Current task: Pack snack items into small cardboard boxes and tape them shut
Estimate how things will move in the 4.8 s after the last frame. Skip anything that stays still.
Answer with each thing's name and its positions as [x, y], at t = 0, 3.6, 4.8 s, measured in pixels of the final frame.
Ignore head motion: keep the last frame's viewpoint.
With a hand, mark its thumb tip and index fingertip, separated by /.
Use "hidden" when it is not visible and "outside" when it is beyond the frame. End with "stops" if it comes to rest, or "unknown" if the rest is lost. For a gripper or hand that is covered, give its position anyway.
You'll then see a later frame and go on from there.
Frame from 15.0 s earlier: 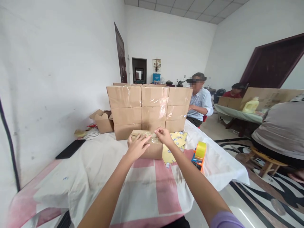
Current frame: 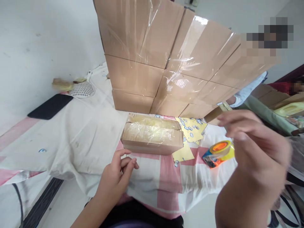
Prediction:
small cardboard box with worn flaps: [152, 135] [110, 158] [127, 144]
left hand: [134, 158]/[132, 153] [87, 150]/[112, 131] [124, 111]/[119, 115]
right hand: [214, 126]/[213, 132] [142, 165]/[153, 129] [168, 150]/[168, 128]

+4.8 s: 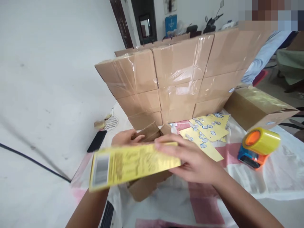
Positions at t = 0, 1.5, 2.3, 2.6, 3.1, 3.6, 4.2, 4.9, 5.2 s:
small cardboard box with worn flaps: [148, 158] [150, 145] [153, 143] [152, 143] [156, 144] [155, 144] [157, 144] [159, 139] [158, 140]
yellow snack carton: [135, 165] [152, 142] hidden hidden hidden hidden hidden hidden hidden
left hand: [138, 133]/[135, 137] [141, 166]/[130, 139] [155, 157]/[157, 143] [162, 155]/[162, 140] [169, 154]/[164, 140] [167, 154]/[165, 141] [166, 154]/[166, 139] [167, 151]/[167, 136] [166, 154]/[165, 139]
right hand: [171, 158]/[154, 145] [172, 145]/[168, 137] [171, 137]/[164, 136] [268, 152]/[290, 154] [203, 145]/[201, 144] [204, 142]/[202, 141] [193, 141]/[192, 140] [214, 133]/[209, 133] [213, 135]/[209, 132]

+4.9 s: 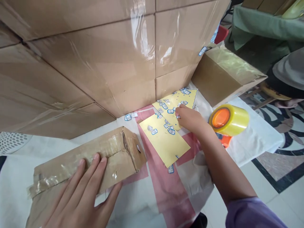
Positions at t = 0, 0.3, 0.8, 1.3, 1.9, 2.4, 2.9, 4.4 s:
small cardboard box with worn flaps: [88, 171] [90, 168] [95, 169] [98, 166] [102, 162] [101, 162] [101, 162] [97, 161]
small blue and white sticker: [178, 115] [179, 116] [181, 115] [179, 117] [159, 130] [138, 144] [139, 145] [132, 148]
left hand: [114, 178]/[105, 158] [114, 182]/[106, 161] [116, 181]/[105, 161] [116, 171]/[107, 154] [116, 172]/[107, 156] [116, 172]/[106, 156] [119, 171]/[106, 156] [112, 174]/[98, 158]
right hand: [183, 117]/[177, 117] [182, 119]/[177, 116] [182, 116]/[179, 117] [182, 116]/[180, 118] [156, 139]/[150, 144] [145, 142]/[137, 147] [146, 143]/[138, 146] [143, 158]/[130, 144]

